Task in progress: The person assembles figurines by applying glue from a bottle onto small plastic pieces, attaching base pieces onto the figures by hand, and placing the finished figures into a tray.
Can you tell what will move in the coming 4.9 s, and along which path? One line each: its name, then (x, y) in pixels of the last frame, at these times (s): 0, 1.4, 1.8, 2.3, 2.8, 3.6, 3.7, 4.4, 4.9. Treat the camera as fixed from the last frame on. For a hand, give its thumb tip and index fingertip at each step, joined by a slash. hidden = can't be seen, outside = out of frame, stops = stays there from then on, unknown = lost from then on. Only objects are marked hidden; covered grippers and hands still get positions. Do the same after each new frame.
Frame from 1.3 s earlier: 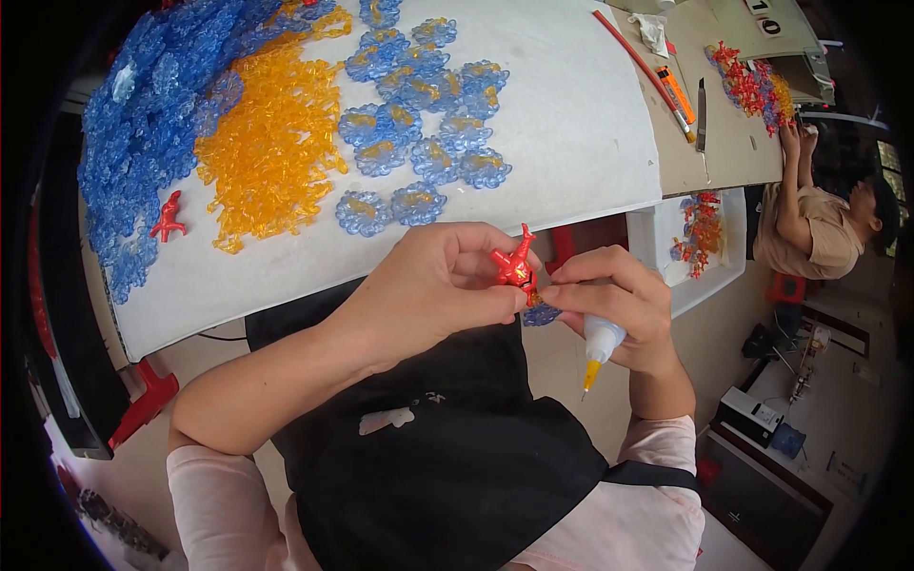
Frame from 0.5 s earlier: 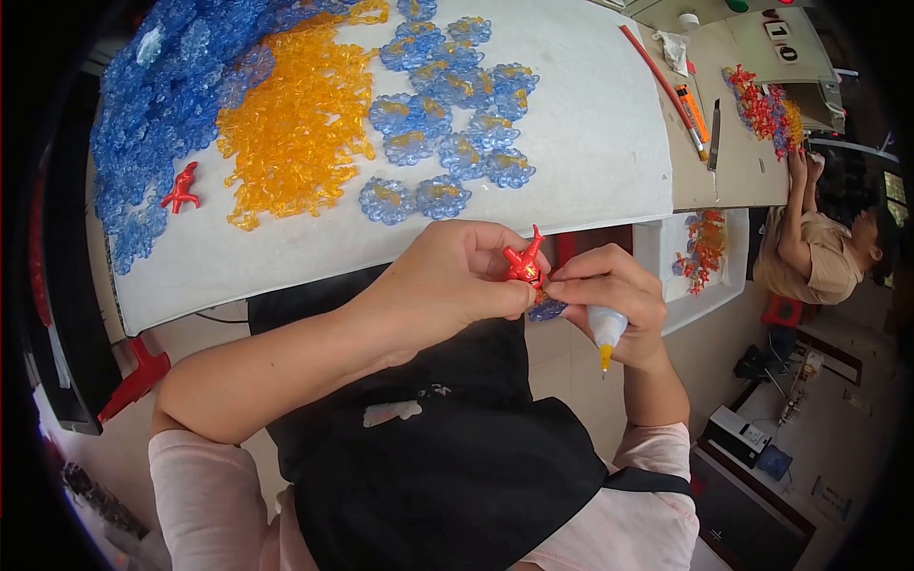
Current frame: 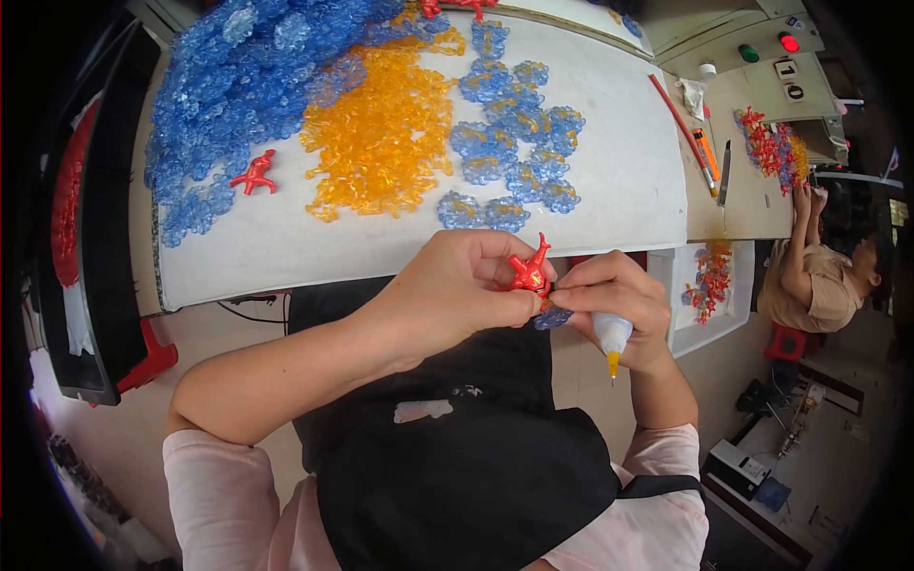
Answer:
white glue bottle with yellow nozzle: (611, 331) (568, 248) (594, 271) (643, 309) (637, 303) (673, 342) (661, 346) (639, 348) (651, 344)
red plastic figurine: (531, 273) (80, 239) hidden hidden hidden hidden hidden hidden hidden
blue translucent base with yellow piece: (551, 315) (88, 241) hidden hidden hidden hidden hidden hidden hidden
red plastic figurine: (254, 174) (254, 174) (254, 174) (278, 180) (273, 179) (549, 248) (549, 247) (555, 259) (551, 259)
left hand: (538, 309)/(550, 283) (80, 260)/(78, 242) (58, 258)/(50, 235) (280, 198)/(262, 183) (284, 194)/(264, 153) (551, 263)/(546, 220) (548, 263)/(545, 225) (553, 277)/(553, 237) (544, 268)/(546, 245)
right hand: (558, 323)/(559, 296) (519, 234)/(521, 201) (544, 252)/(549, 220) (599, 290)/(614, 265) (613, 305)/(653, 257) (653, 370)/(694, 331) (626, 373)/(682, 339) (597, 376)/(658, 337) (611, 373)/(670, 337)

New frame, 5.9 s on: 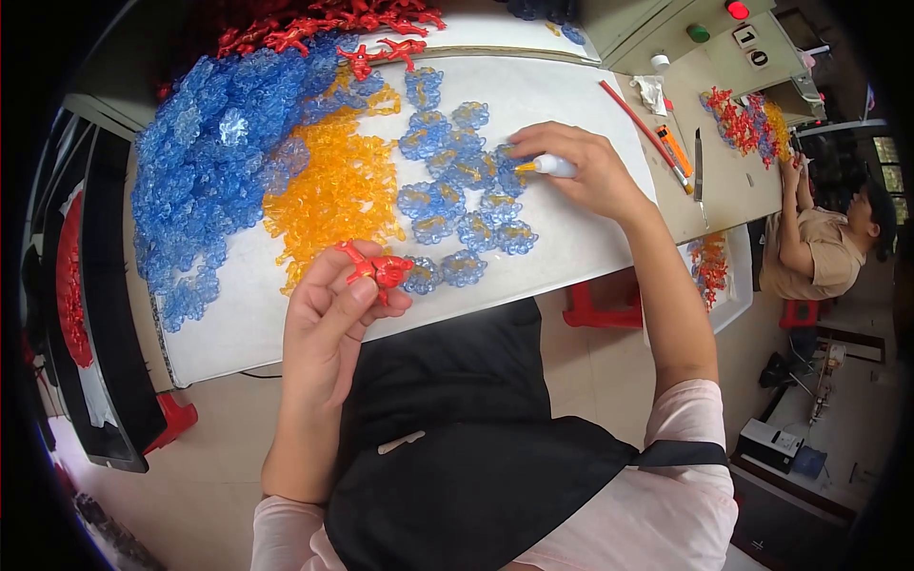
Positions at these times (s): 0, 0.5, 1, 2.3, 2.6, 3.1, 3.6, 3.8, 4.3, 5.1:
white glue bottle with yellow nozzle: (554, 166) (596, 232) (617, 319) (623, 355) (621, 360) (630, 366) (623, 380) (616, 379) (607, 363) (611, 361)
red plastic figurine: (377, 270) (438, 277) (495, 306) (531, 328) (532, 328) (539, 328) (541, 336) (542, 332) (532, 309) (535, 313)
blue translucent base with yellow piece: (508, 157) (563, 200) (589, 301) (570, 345) (570, 351) (575, 361) (570, 371) (567, 367) (557, 347) (559, 351)
left hand: (362, 279)/(373, 247) (423, 282)/(434, 256) (488, 314)/(502, 290) (533, 347)/(532, 317) (534, 344)/(534, 323) (544, 347)/(547, 323) (543, 342)/(550, 331) (546, 337)/(549, 327) (544, 338)/(547, 309) (548, 341)/(550, 315)
right hand: (549, 171)/(530, 155) (580, 243)/(568, 205) (589, 306)/(591, 285) (572, 347)/(574, 324) (572, 351)/(571, 329) (576, 360)/(573, 338) (578, 369)/(570, 350) (579, 371)/(571, 349) (572, 345)/(568, 328) (570, 348)/(568, 333)

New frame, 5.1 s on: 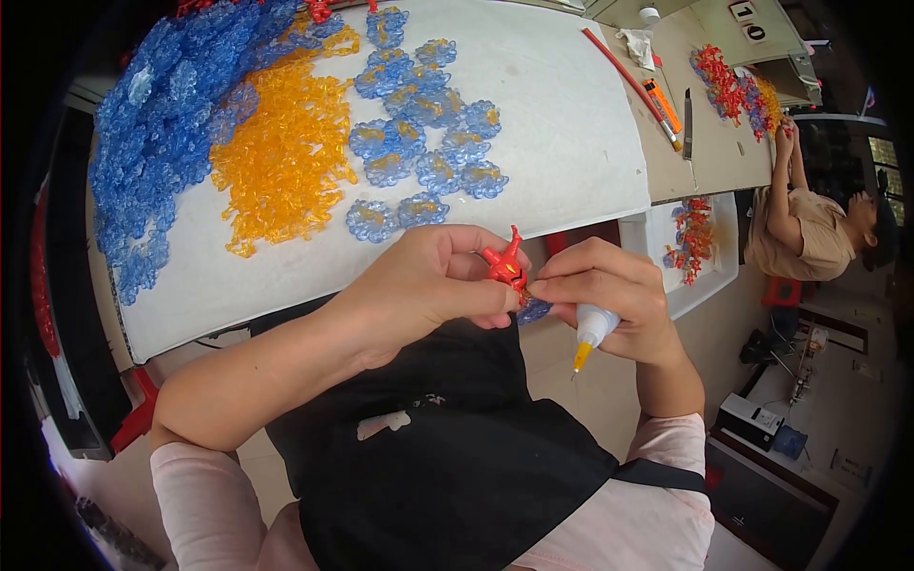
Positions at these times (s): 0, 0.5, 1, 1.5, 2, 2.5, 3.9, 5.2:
white glue bottle with yellow nozzle: (594, 324) (593, 323) (597, 314) (602, 304) (442, 282) (591, 238) (551, 277) (601, 245)
red plastic figurine: (506, 266) (505, 266) (507, 268) (507, 245) (170, 232) (52, 204) hidden hidden
blue translucent base with yellow piece: (533, 310) (531, 309) (533, 311) (536, 292) (205, 249) hidden hidden hidden
left hand: (521, 298)/(523, 269) (517, 301)/(523, 269) (518, 303)/(525, 272) (513, 284)/(520, 261) (183, 268)/(180, 215) unknown

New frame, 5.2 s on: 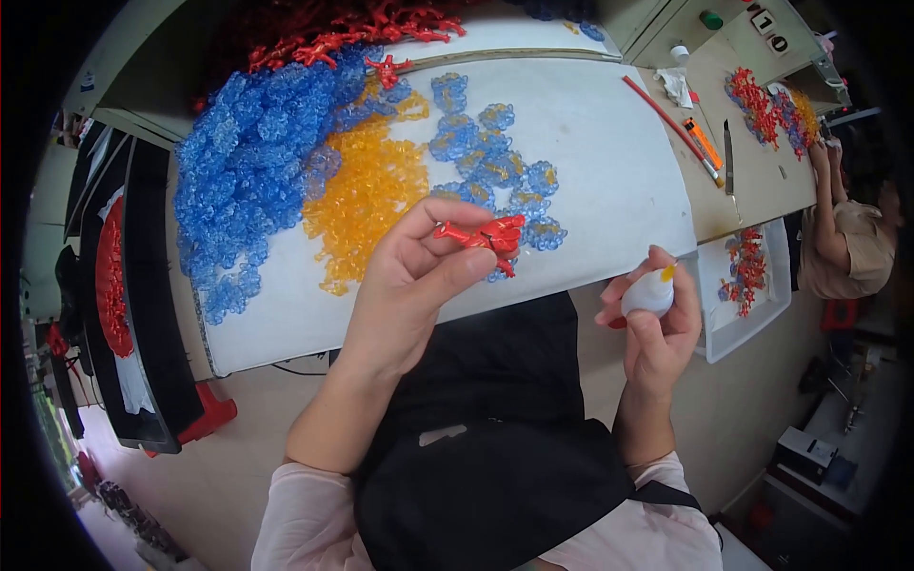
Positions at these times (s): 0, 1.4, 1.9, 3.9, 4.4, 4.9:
white glue bottle with yellow nozzle: (648, 295) (432, 329) (433, 326) (441, 342) stops
left hand: (499, 259)/(488, 218) outside outside outside outside outside
right hand: (622, 316)/(637, 256) (414, 345)/(396, 325) (416, 344)/(399, 324) (424, 363)/(400, 338) unknown

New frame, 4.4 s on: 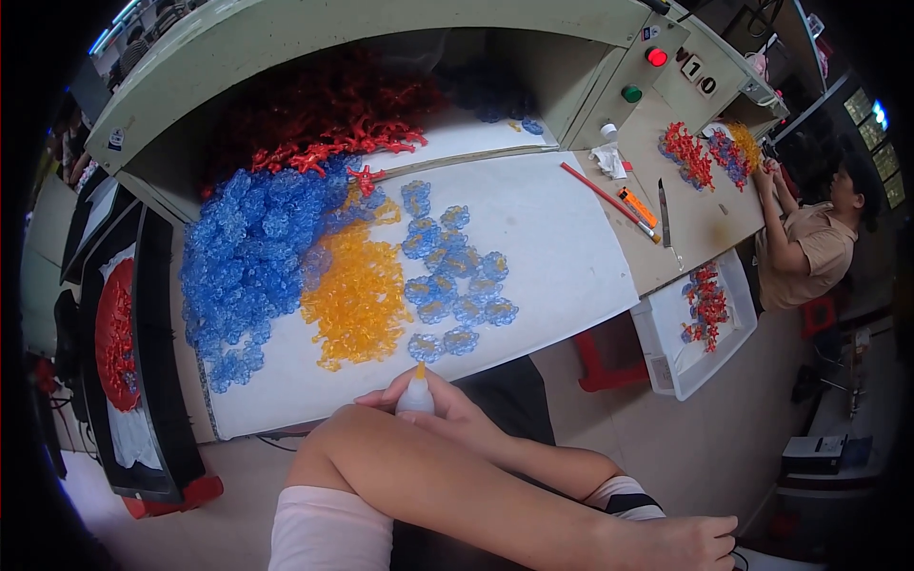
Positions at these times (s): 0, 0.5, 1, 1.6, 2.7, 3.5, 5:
white glue bottle with yellow nozzle: (417, 399) (416, 398) (414, 398) (415, 399) (417, 400) (414, 399) (562, 396)
left hand: outside outside outside outside outside outside (441, 386)/(443, 359)

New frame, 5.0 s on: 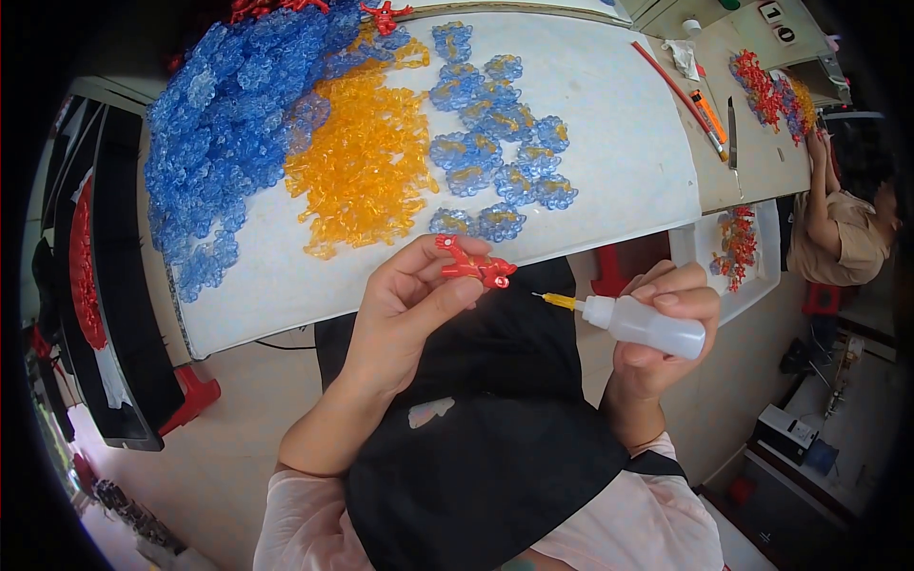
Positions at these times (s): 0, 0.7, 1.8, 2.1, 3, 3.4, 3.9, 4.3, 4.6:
white glue bottle with yellow nozzle: (643, 324) (616, 340) (616, 339) (647, 315) (533, 96) (576, 97) (609, 152) (638, 284) (640, 313)
red plastic figurine: (476, 267) (490, 276) (493, 275) (472, 259) (411, 239) (405, 250) (437, 251) (495, 274) (522, 291)
blue translucent base with yellow piece: (551, 134) (551, 134) (551, 134) (551, 134) (551, 134) (551, 134) (581, 134) (581, 276) (575, 306)
left hand: (475, 285)/(479, 246) (488, 299)/(493, 257) (486, 286)/(492, 256) (455, 268)/(474, 246) (396, 251)/(408, 222) (394, 263)/(406, 230) (418, 256)/(429, 226) (487, 284)/(497, 258) (515, 303)/(523, 278)
right hand: (612, 364)/(663, 297) (569, 376)/(631, 327) (564, 367)/(634, 325) (608, 343)/(675, 301) (524, 108)/(495, 85) (561, 110)/(539, 84) (587, 159)/(575, 129) (578, 284)/(581, 256) (583, 314)/(577, 289)

